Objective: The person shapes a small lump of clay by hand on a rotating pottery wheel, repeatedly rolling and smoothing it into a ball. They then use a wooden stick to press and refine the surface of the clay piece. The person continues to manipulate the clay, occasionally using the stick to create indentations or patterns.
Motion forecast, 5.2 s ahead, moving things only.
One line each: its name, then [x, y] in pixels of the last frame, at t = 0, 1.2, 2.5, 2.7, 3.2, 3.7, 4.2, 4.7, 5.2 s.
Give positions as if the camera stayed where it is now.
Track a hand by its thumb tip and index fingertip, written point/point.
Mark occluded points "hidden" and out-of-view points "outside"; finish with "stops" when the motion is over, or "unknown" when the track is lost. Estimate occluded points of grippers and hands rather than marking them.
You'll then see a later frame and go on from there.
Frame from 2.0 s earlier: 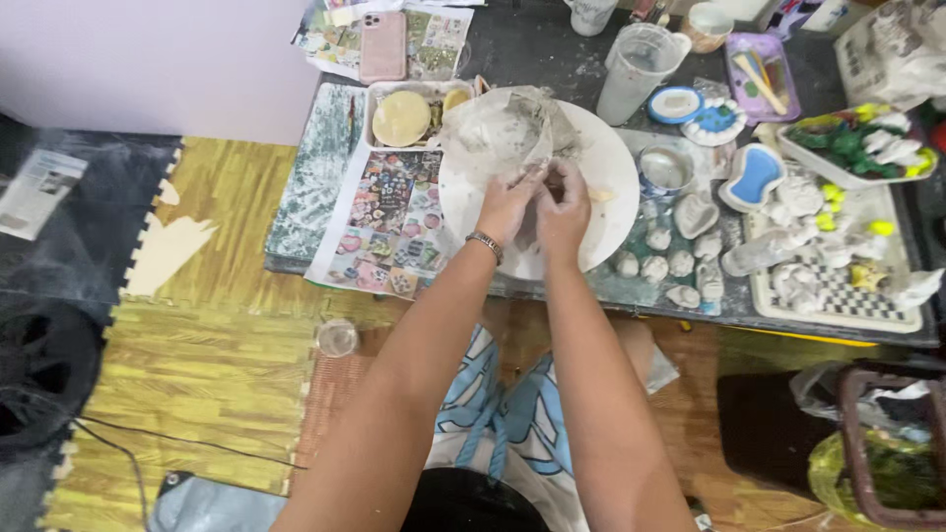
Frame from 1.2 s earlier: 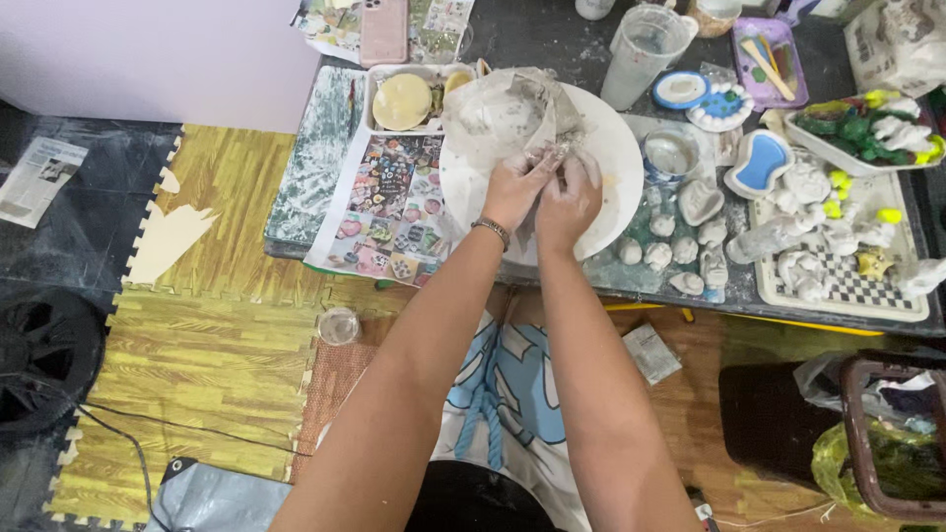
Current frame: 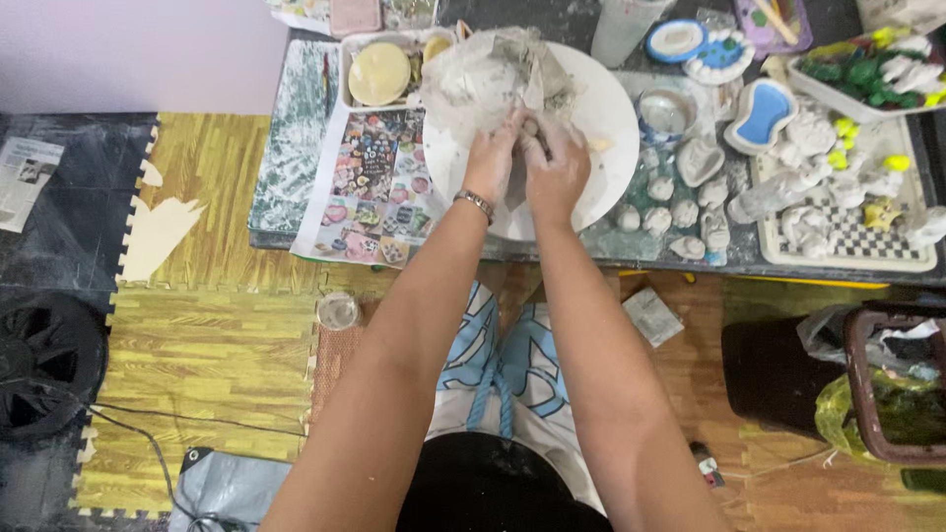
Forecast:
tiny gray clay ball: [529, 129] hidden [585, 21] [585, 24] [572, 27] [567, 24] [572, 8] hidden hidden
left hand: [515, 119]/[531, 118] outside [558, 18]/[573, 34] [559, 19]/[570, 33] [556, 29]/[565, 38] [558, 20]/[566, 27] [560, 1]/[570, 16] [551, 6]/[569, 24] [548, 8]/[565, 21]
right hand: [526, 138]/[532, 117] outside [567, 19]/outside [571, 20]/[585, 5] [557, 34]/outside [559, 50]/outside [569, 18]/outside [515, 168]/[545, 173] [538, 128]/[550, 136]

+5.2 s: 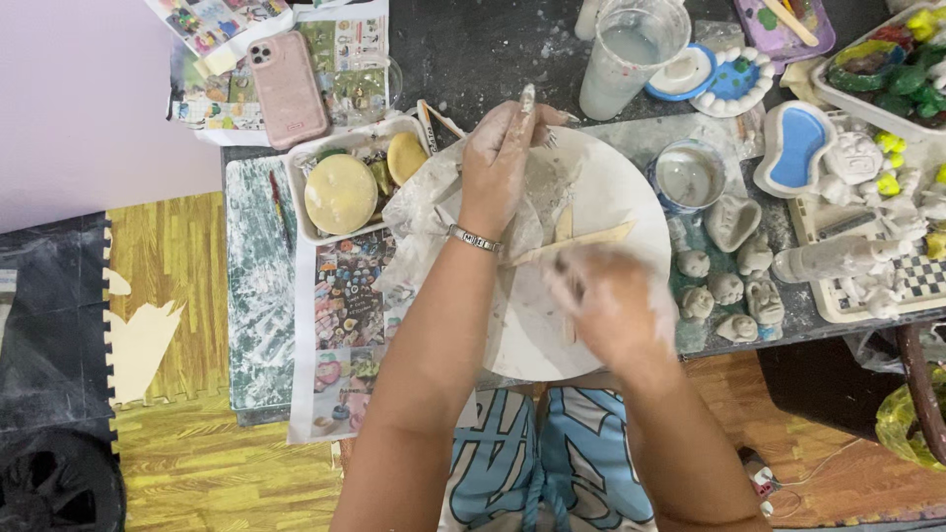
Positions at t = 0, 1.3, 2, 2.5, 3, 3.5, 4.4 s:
tiny gray clay ball: hidden [574, 135] [562, 146] [554, 153] [557, 136] [567, 142] [541, 133]
left hand: [531, 114]/[553, 119] [556, 133]/[559, 132] [548, 137]/[552, 142] [548, 134]/[554, 153] [547, 132]/[563, 132] [554, 135]/[564, 132] [562, 137]/[555, 112]
right hand: [546, 268]/[561, 267] [580, 136]/[586, 113] [556, 144]/[546, 102] [548, 169]/[565, 145] [559, 149]/[559, 115] [554, 156]/[567, 122] [598, 127]/[607, 88]

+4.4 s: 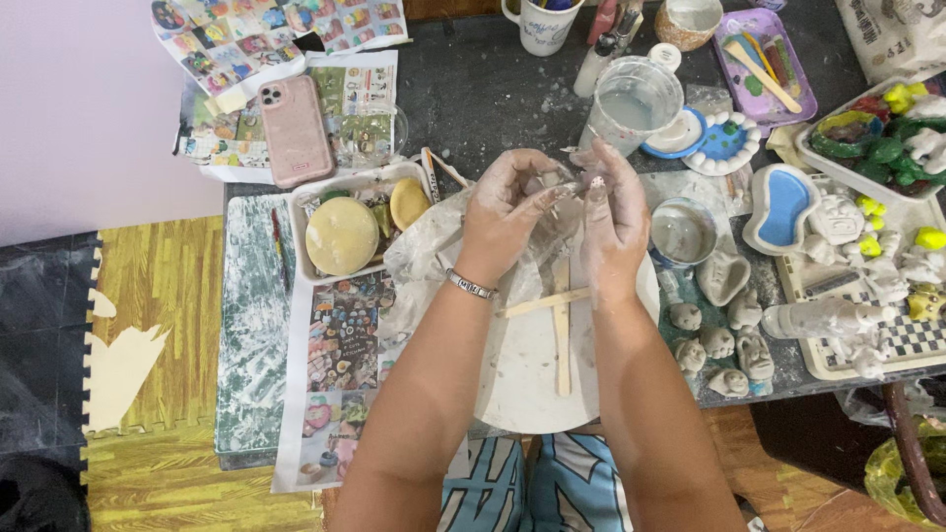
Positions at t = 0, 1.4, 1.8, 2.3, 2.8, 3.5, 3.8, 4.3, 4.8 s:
white round pottery wheel: [535, 310] [535, 310] [535, 310] [535, 310] [527, 319] [519, 345] [519, 345] [518, 340] [528, 311]
rounded gray clay lump: hidden [657, 356] [664, 365] [675, 380] [592, 357] [592, 357] [592, 357] [592, 357] [592, 367]
left hand: [559, 190]/[552, 166] [507, 361]/[503, 340] [488, 363]/[489, 339] [487, 367]/[484, 342] [487, 453]/[487, 422] [504, 503]/[494, 477] [515, 511]/[500, 479] [538, 462]/[529, 434] [526, 387]/[524, 343]
right hand: [593, 183]/[602, 147] [731, 378]/[757, 365] [633, 386]/[663, 342] [656, 384]/[709, 363] [575, 400]/[662, 345] outside/[573, 489] outside/[621, 489] [590, 387]/[665, 344] [578, 369]/[604, 337]

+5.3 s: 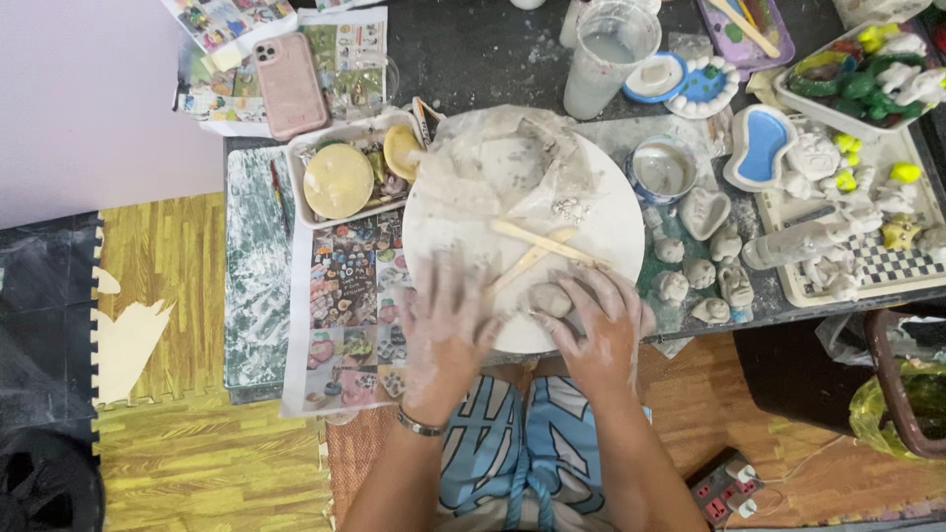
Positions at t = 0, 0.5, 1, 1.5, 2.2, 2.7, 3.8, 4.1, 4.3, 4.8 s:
rounded gray clay lump: [551, 300] [493, 287] [493, 287] [493, 287] [553, 306] [573, 302] [533, 326] [469, 295] [429, 278] [456, 278]
left hand: [504, 314]/[483, 259] [467, 298]/[416, 241] [483, 316]/[454, 262] [534, 378]/[507, 311] [546, 385]/[511, 310] [530, 365]/[510, 299] [528, 340]/[527, 299] [465, 304]/[462, 266] [424, 301]/[410, 261] [461, 295]/[445, 263]
right hand: [538, 314]/[560, 276] [528, 330]/[547, 285] [532, 334]/[556, 294] [532, 338]/[561, 279] [540, 332]/[567, 285] [554, 322]/[582, 281] [523, 351]/[541, 296] [534, 337]/[563, 270] [536, 328]/[551, 280] [535, 328]/[550, 281]

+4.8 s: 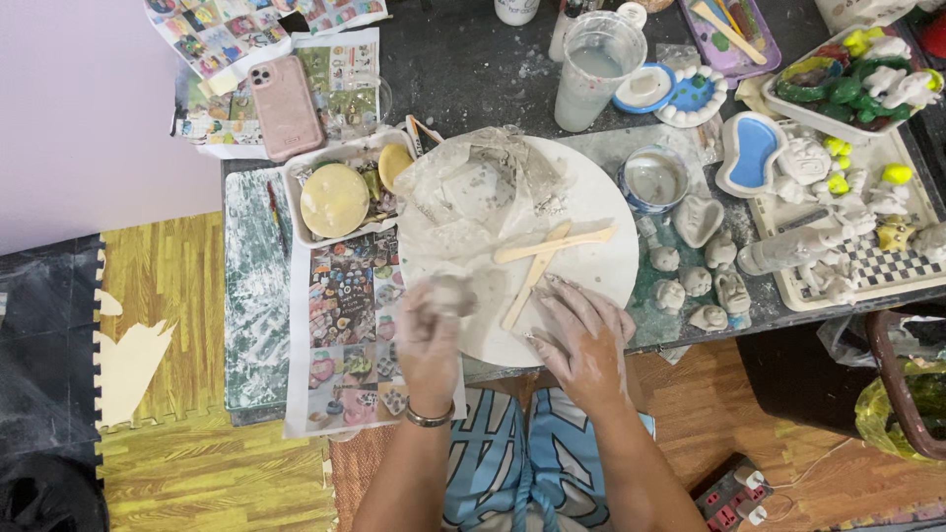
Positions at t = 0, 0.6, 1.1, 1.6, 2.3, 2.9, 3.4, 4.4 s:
wooden modeling stick: [554, 245] [588, 294] [588, 262] stops
wooden modeling stick: [534, 276] [575, 286] [542, 266] stops
rounded gray clay lump: [451, 296] [528, 311] [513, 323] [513, 323] [513, 323] [511, 340] [519, 333] [552, 322]
left hand: [457, 311]/[441, 280] [524, 331]/[519, 297] [517, 321]/[498, 270] [514, 327]/[494, 282] [518, 330]/[492, 279] [522, 363]/[507, 313] [536, 356]/[518, 307] [461, 347]/[398, 301]
right hand: [531, 342]/[544, 294] [535, 348]/[565, 304] [524, 367]/[558, 270] [520, 350]/[554, 288] [517, 355]/[549, 292] [518, 389]/[530, 310] [529, 349]/[534, 303] [549, 336]/[559, 300]

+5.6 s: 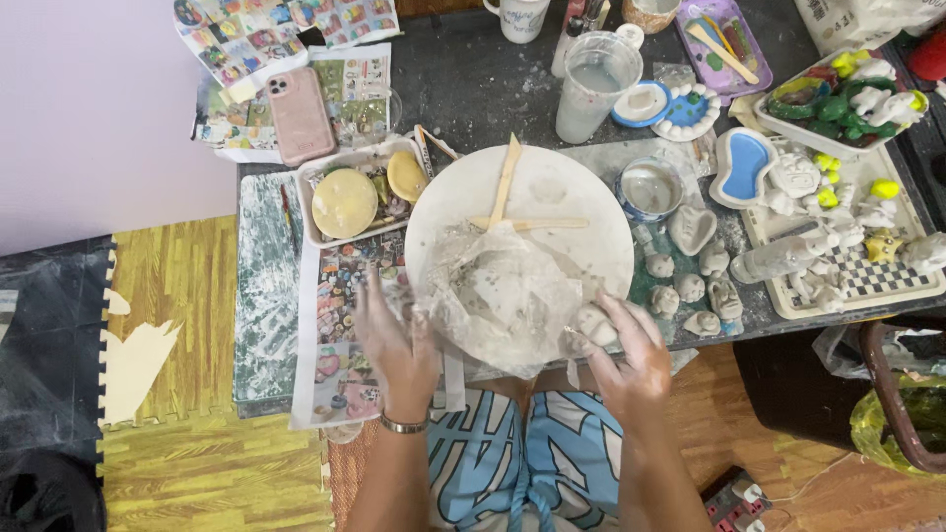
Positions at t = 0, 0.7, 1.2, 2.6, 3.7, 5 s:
rounded gray clay lump: [594, 324] [581, 337] [479, 348] [536, 327] [529, 338] [572, 324]
left hand: [421, 309]/[370, 275] [513, 395]/[451, 325] [437, 332]/[402, 283] [478, 358]/[449, 307] [473, 360]/[449, 306] [479, 393]/[446, 331]
right hand: [579, 337]/[603, 293] [561, 346]/[583, 310] [479, 370]/[481, 329] [532, 341]/[542, 310] [516, 367]/[553, 310] [557, 337]/[574, 302]

